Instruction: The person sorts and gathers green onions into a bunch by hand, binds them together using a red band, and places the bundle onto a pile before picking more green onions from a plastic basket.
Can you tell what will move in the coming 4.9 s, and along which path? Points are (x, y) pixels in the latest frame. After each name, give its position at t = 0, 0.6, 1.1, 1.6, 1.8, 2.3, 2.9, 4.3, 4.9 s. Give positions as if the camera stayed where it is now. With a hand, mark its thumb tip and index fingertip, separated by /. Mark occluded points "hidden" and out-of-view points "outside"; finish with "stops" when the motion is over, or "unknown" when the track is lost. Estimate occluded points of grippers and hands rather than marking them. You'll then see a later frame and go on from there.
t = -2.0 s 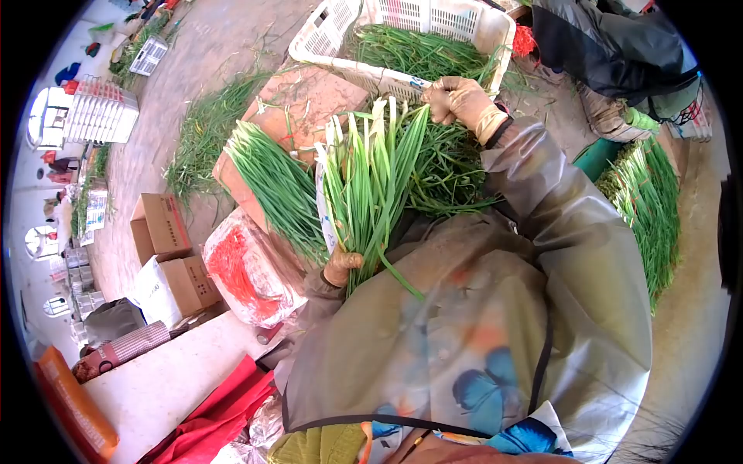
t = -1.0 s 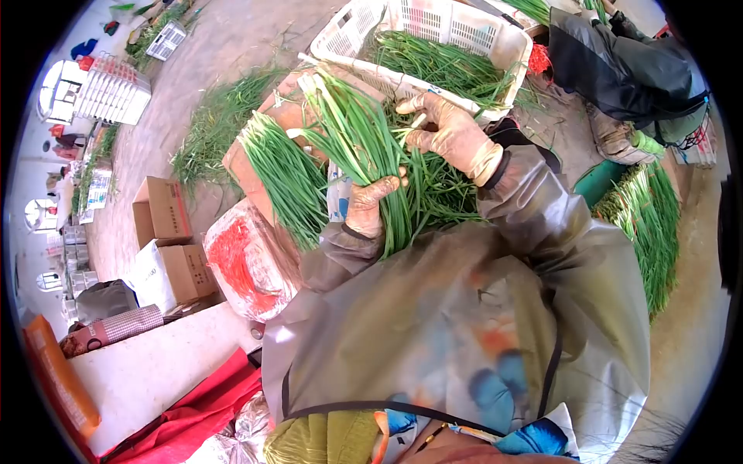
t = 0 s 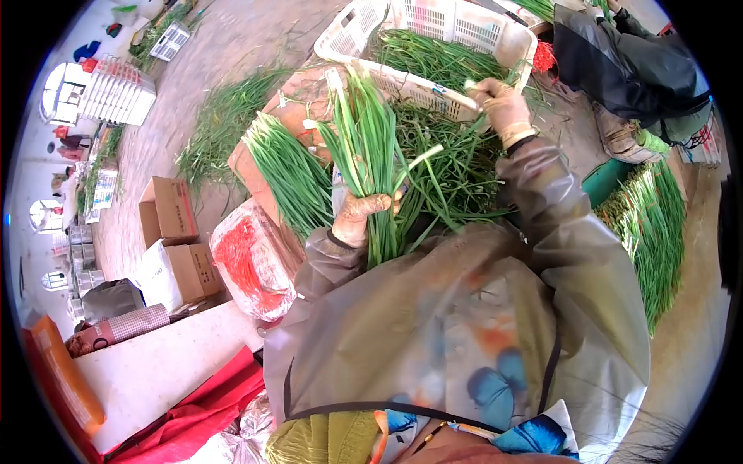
bunch of trimmed green onions: (369, 157) (378, 155) (379, 175) (383, 174) (363, 175) (383, 178) (388, 190) (392, 204) (355, 205)
left hand: (389, 203)/(393, 182) (393, 211)/(393, 180) (377, 220)/(379, 189) (385, 221)/(390, 195) (368, 219)/(372, 190) (375, 226)/(394, 206) (366, 241)/(379, 212) (352, 193)/(359, 177) (330, 168)/(354, 155)
right hand: (472, 93)/(475, 93) (456, 71)/(438, 75) (448, 117)/(446, 122) (416, 134)/(412, 132) (425, 135)/(417, 127) (403, 141)/(408, 120) (470, 104)/(468, 114) (412, 115)/(411, 130) (463, 55)/(461, 59)

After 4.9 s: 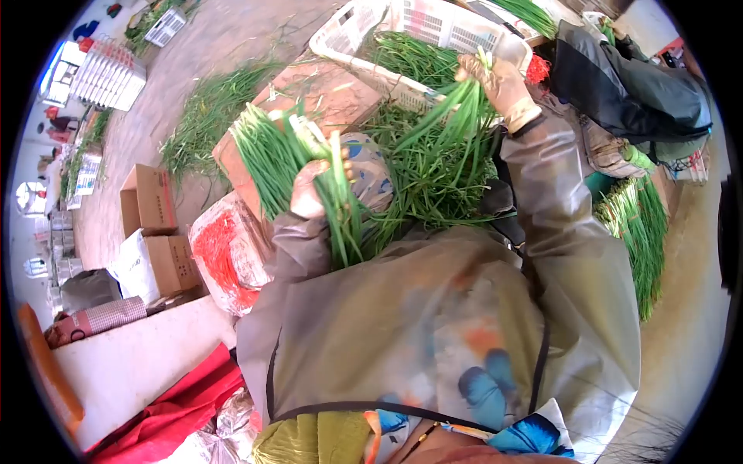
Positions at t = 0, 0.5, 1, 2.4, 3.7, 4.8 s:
bunch of trimmed green onions: (342, 203) (366, 190) (338, 216) (373, 199) (391, 189) (383, 196)
left hand: (320, 163)/(344, 152) (370, 172)/(379, 157) (298, 170)/(299, 159) (367, 163)/(365, 148) (384, 189)/(388, 175) (367, 181)/(370, 170)
right hand: (464, 61)/(460, 65) (374, 139)/(377, 139) (438, 85)/(440, 88) (422, 107)/(420, 106) (396, 120)/(394, 126) (423, 113)/(419, 112)

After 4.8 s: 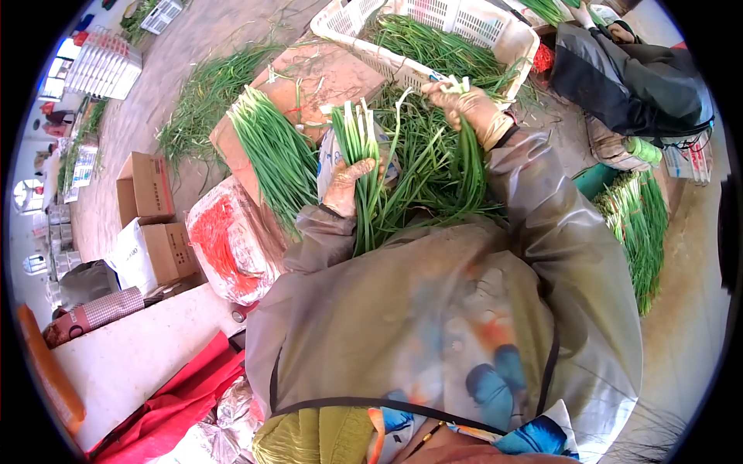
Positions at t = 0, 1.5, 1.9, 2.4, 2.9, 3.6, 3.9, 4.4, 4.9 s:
bunch of trimmed green onions: (389, 180) (390, 180) (386, 182) (385, 182) (389, 184) (391, 189) (388, 190) (405, 194) (411, 177)
left hand: (372, 164)/(375, 153) (379, 171)/(380, 152) (381, 153)/(377, 129) (370, 152)/(367, 139) (392, 163)/(379, 133) (377, 163)/(375, 150) (380, 166)/(372, 147) (365, 160)/(361, 146) (369, 154)/(369, 140)
right hand: (432, 95)/(428, 94) (442, 74)/(441, 73) (385, 137)/(386, 122) (394, 148)/(402, 139) (392, 148)/(380, 133) (407, 117)/(416, 112) (383, 154)/(393, 142) (426, 96)/(438, 95) (427, 86)/(422, 96)

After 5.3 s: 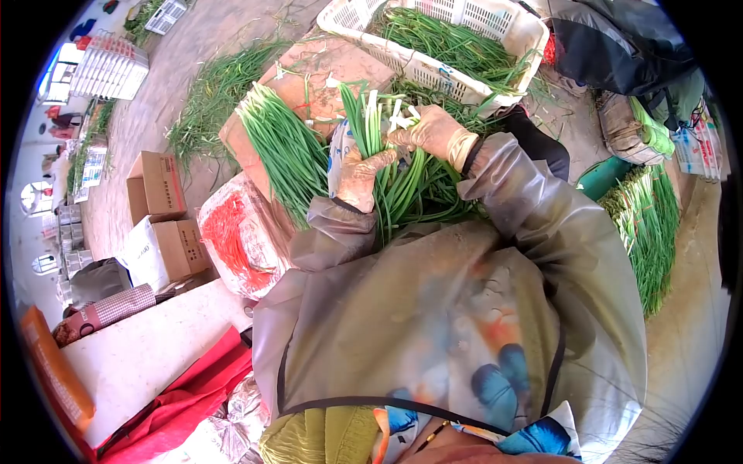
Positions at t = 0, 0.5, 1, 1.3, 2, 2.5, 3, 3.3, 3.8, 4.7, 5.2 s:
bunch of trimmed green onions: (404, 180) (439, 172) (414, 176) (423, 174) (458, 159) (444, 165) (432, 168) (431, 165) (431, 165) (465, 133) (462, 146)
left hand: (394, 152)/(391, 137) (384, 157)/(375, 143) (392, 149)/(392, 137) (387, 150)/(381, 126) (384, 140)/(379, 123) (388, 140)/(379, 122) (400, 142)/(397, 130) (394, 138)/(391, 129) (391, 139)/(389, 128) (381, 146)/(389, 133) (396, 182)/(404, 167)
right hand: (390, 137)/(392, 128) (450, 94)/(443, 91) (400, 118)/(404, 107) (427, 98)/(422, 94) (474, 63)/(463, 64) (425, 101)/(419, 100) (413, 101)/(409, 97) (410, 111)/(410, 101) (410, 114)/(407, 106) (494, 51)/(485, 50) (419, 95)/(417, 91)

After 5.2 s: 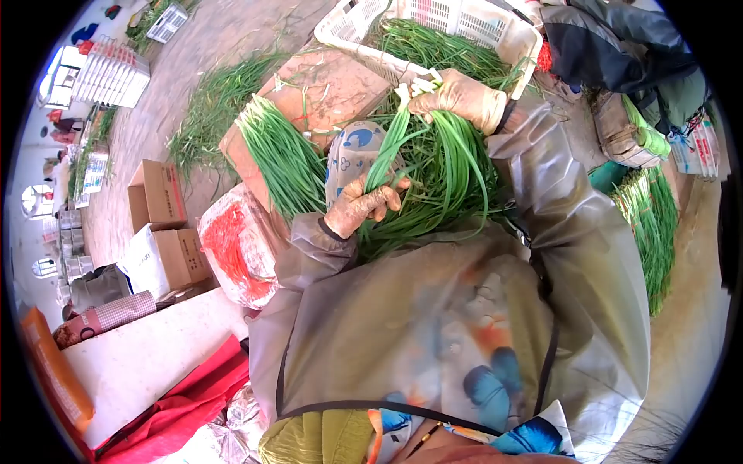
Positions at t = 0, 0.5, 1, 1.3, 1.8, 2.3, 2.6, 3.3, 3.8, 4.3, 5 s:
bunch of trimmed green onions: (453, 157) (471, 164) (448, 167) (514, 111) (551, 70) (434, 153) (428, 162) (280, 125) (258, 149) (341, 129) (284, 156)
stack of trimmed green onions: (284, 157) (284, 157) (284, 157) (284, 157) (284, 157) (284, 157) (284, 157) (284, 157) (284, 157) (284, 157) (269, 159)
left hand: (389, 193)/(397, 178) (377, 161)/(386, 155) (392, 163)/(404, 157) (407, 175)/(414, 174) (375, 155)/(379, 139) (443, 85)/(415, 15) (438, 129)/(450, 109) (161, 153)/(160, 152) (189, 153)/(184, 146) (302, 113)/(311, 105) (247, 144)/(242, 147)
right hand: (410, 108)/(408, 103) (451, 86)/(446, 84) (414, 97)/(410, 95) (548, 1)/(538, 7) outside (387, 37)/(385, 31) (387, 34)/outside (482, 89)/(474, 84) (412, 59)/(400, 42) (350, 157)/(348, 120) (257, 146)/(265, 118)

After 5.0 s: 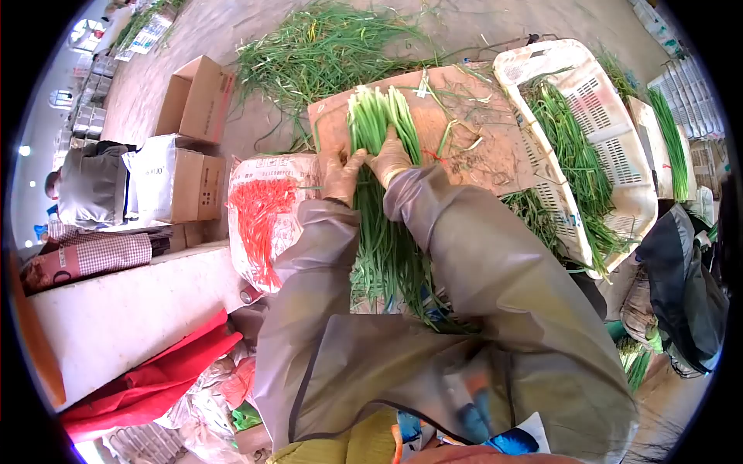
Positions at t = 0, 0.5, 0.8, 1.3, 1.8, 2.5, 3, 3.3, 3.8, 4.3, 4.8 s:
bunch of trimmed green onions: (395, 191) (402, 205) (408, 202) (421, 182) (432, 185) hidden hidden hidden hidden hidden hidden
stack of trimmed green onions: (377, 186) (395, 186) (399, 184) (400, 176) (398, 178) (378, 166) stops
handful of untrimmed green onions: hidden hidden hidden hidden (584, 215) (618, 223) (546, 328) (529, 345) (519, 342) (518, 352) (504, 343)
left hand: (360, 150)/(346, 141) (391, 142)/(365, 131) (406, 149)/(353, 134) (431, 147)/(383, 119) (427, 144)/(412, 111) (593, 254)/(598, 191) (546, 349)/(553, 317) (535, 357)/(541, 337) (520, 352)/(522, 339) (514, 367)/(519, 348) (507, 334)/(513, 321)
right hand: (368, 157)/(395, 126) (389, 166)/(399, 138) (407, 181)/(406, 161) (612, 217)/(614, 212) (590, 236)/(597, 231) (619, 285)/(614, 267) (618, 342)/(610, 336) (585, 337)/(580, 317) (554, 329)/(552, 312) (585, 328)/(580, 320) (552, 329)/(554, 313)

